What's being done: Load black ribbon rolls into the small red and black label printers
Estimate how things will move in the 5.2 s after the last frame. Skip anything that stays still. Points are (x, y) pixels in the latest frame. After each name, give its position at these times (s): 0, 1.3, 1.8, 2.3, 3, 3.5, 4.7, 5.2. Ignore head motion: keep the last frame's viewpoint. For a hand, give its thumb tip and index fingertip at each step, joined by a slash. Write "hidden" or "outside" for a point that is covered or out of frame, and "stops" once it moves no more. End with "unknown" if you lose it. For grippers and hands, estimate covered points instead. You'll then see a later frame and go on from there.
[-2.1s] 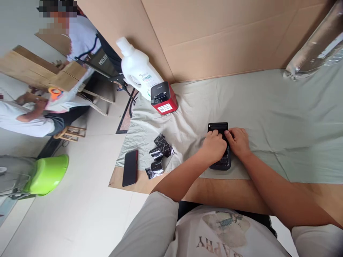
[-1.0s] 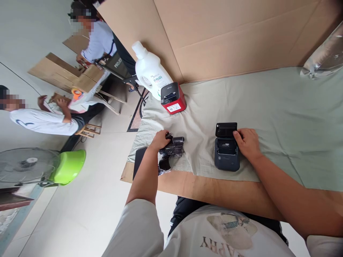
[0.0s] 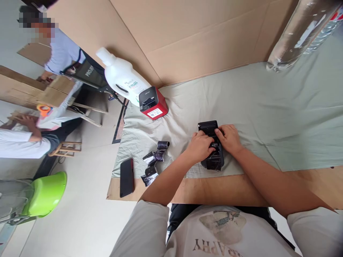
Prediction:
small black label printer: (212, 146) (209, 151) (228, 123) (249, 106) (281, 82) stops
red label printer with black lid: (153, 104) (153, 104) (153, 104) (153, 104) (155, 104) (155, 104) (214, 138) (213, 139)
left hand: (214, 149)/(213, 144) (208, 154)/(202, 133) (203, 143)/(203, 139) (208, 145)/(208, 144) (161, 99)/(148, 92) (162, 103)/(153, 100) (198, 157)/(193, 143) (198, 151)/(194, 127)
right hand: (215, 128)/(215, 132) (211, 152)/(212, 139) (229, 114)/(231, 111) unknown

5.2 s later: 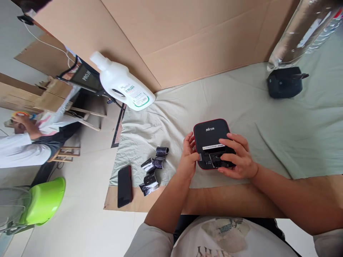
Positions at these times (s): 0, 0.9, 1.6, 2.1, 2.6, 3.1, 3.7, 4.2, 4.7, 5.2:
black ribbon roll: (148, 168) (148, 168) (148, 168) (148, 168) (148, 168) (148, 176) (214, 145) (213, 147) hidden hidden
black ribbon roll: hidden (214, 147) (217, 143) (148, 152) (137, 160) (137, 164) stops
left hand: (199, 158)/(194, 133) (197, 150)/(193, 132) (215, 142)/(215, 137) (153, 150)/(152, 140) (142, 161)/(141, 151) (147, 171)/(152, 163) (213, 144)/(216, 136) (212, 134)/(215, 133) (202, 150)/(203, 130) (205, 163)/(203, 144)
right hand: (217, 168)/(221, 161) (219, 170)/(222, 154) (223, 175)/(225, 147) (223, 173)/(224, 146) (221, 168)/(223, 147) (220, 168)/(222, 147) (217, 169)/(223, 148) (216, 168)/(218, 156) (217, 166)/(223, 164) (214, 167)/(222, 143)

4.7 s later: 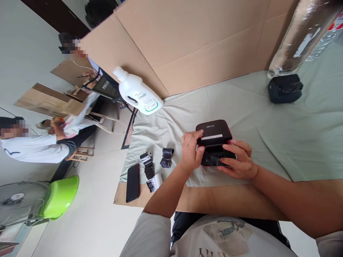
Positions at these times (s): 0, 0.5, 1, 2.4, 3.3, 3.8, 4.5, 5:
small black label printer: (285, 89) (285, 89) (285, 89) (285, 89) (281, 87) (220, 124) (209, 146) (210, 145)
red label printer with black lid: (215, 142) (214, 144) (216, 144) (157, 114) stops
left hand: (202, 148)/(204, 131) (205, 161)/(204, 144) (200, 163)/(198, 139) (143, 116)/(145, 117) (206, 142)/(208, 143) (200, 141)/(202, 133) (201, 140)/(200, 129) (204, 145)/(201, 130)
right hand: (217, 165)/(223, 162) (214, 165)/(221, 143) (233, 139)/(229, 135) (216, 151)/(215, 146) (269, 90)/(287, 85) (223, 135)/(227, 119) (208, 151)/(211, 131) (209, 150)/(212, 130)

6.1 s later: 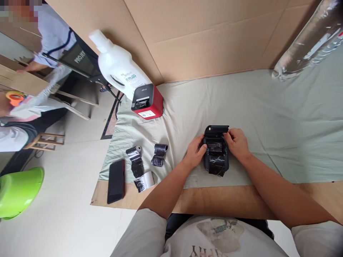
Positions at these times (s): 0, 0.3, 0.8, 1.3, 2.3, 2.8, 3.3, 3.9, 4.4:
black ribbon roll: (215, 151) (215, 151) (217, 151) (185, 161) (155, 162) stops
black ribbon roll: (135, 156) (135, 156) (135, 156) (135, 156) (135, 153) (210, 165) (219, 151) hidden hidden
left hand: (207, 143)/(208, 134) (207, 142)/(208, 141) (215, 149)/(217, 148) (188, 158)/(190, 151) (132, 152)/(133, 143) (204, 169)/(211, 155) (213, 149)/(217, 142) (200, 140)/(201, 131) (212, 148)/(209, 136)
right hand: (224, 131)/(225, 138) (221, 133)/(223, 139) (221, 133)/(222, 138) (221, 133)/(223, 139) (220, 133)/(222, 139) (220, 133)/(222, 139) (220, 133)/(221, 138) (238, 129)/(222, 134) (214, 146)/(212, 137)

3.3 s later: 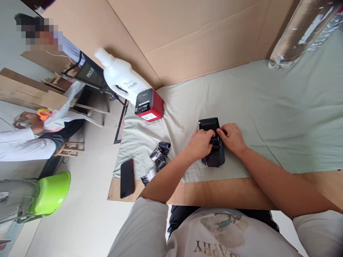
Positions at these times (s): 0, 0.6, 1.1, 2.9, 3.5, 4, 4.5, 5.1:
small black label printer: (212, 145) (212, 149) (212, 149) (288, 81) stops
red label printer with black lid: (150, 106) (150, 106) (150, 106) (149, 105) (150, 106) (193, 114) (211, 124) (209, 122)
left hand: (211, 144)/(214, 138) (195, 136)/(197, 128) (209, 143)/(206, 132) (154, 103)/(135, 98) (143, 104)/(142, 107) (186, 124)/(180, 116) (197, 134)/(192, 124) (197, 136)/(191, 118)
right hand: (217, 128)/(219, 133) (231, 122)/(218, 129) (211, 141)/(210, 132) (230, 75)/(236, 80) (151, 110)/(158, 104) (200, 141)/(209, 117) (225, 139)/(228, 119) (217, 133)/(226, 113)

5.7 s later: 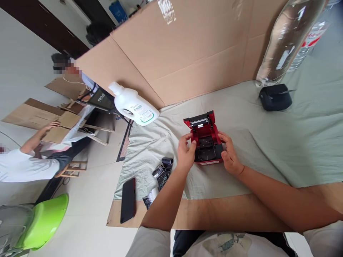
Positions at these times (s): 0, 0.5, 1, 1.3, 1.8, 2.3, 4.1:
black ribbon roll: (160, 174) (160, 174) (160, 174) (160, 174) (165, 183) (208, 150) hidden
black ribbon roll: (206, 146) (207, 142) (150, 167) (147, 184) (145, 182) (142, 181) (142, 181)
left hand: (196, 142)/(195, 135) (208, 144)/(209, 138) (155, 168)/(155, 161) (149, 181)/(148, 174) (163, 178)/(167, 169) (206, 142)/(210, 135) (195, 159)/(194, 144)
right hand: (222, 152)/(217, 135) (224, 148)/(218, 134) (225, 147)/(219, 134) (225, 147)/(219, 134) (222, 146)/(219, 134) (222, 146)/(218, 134) (220, 139)/(215, 139)

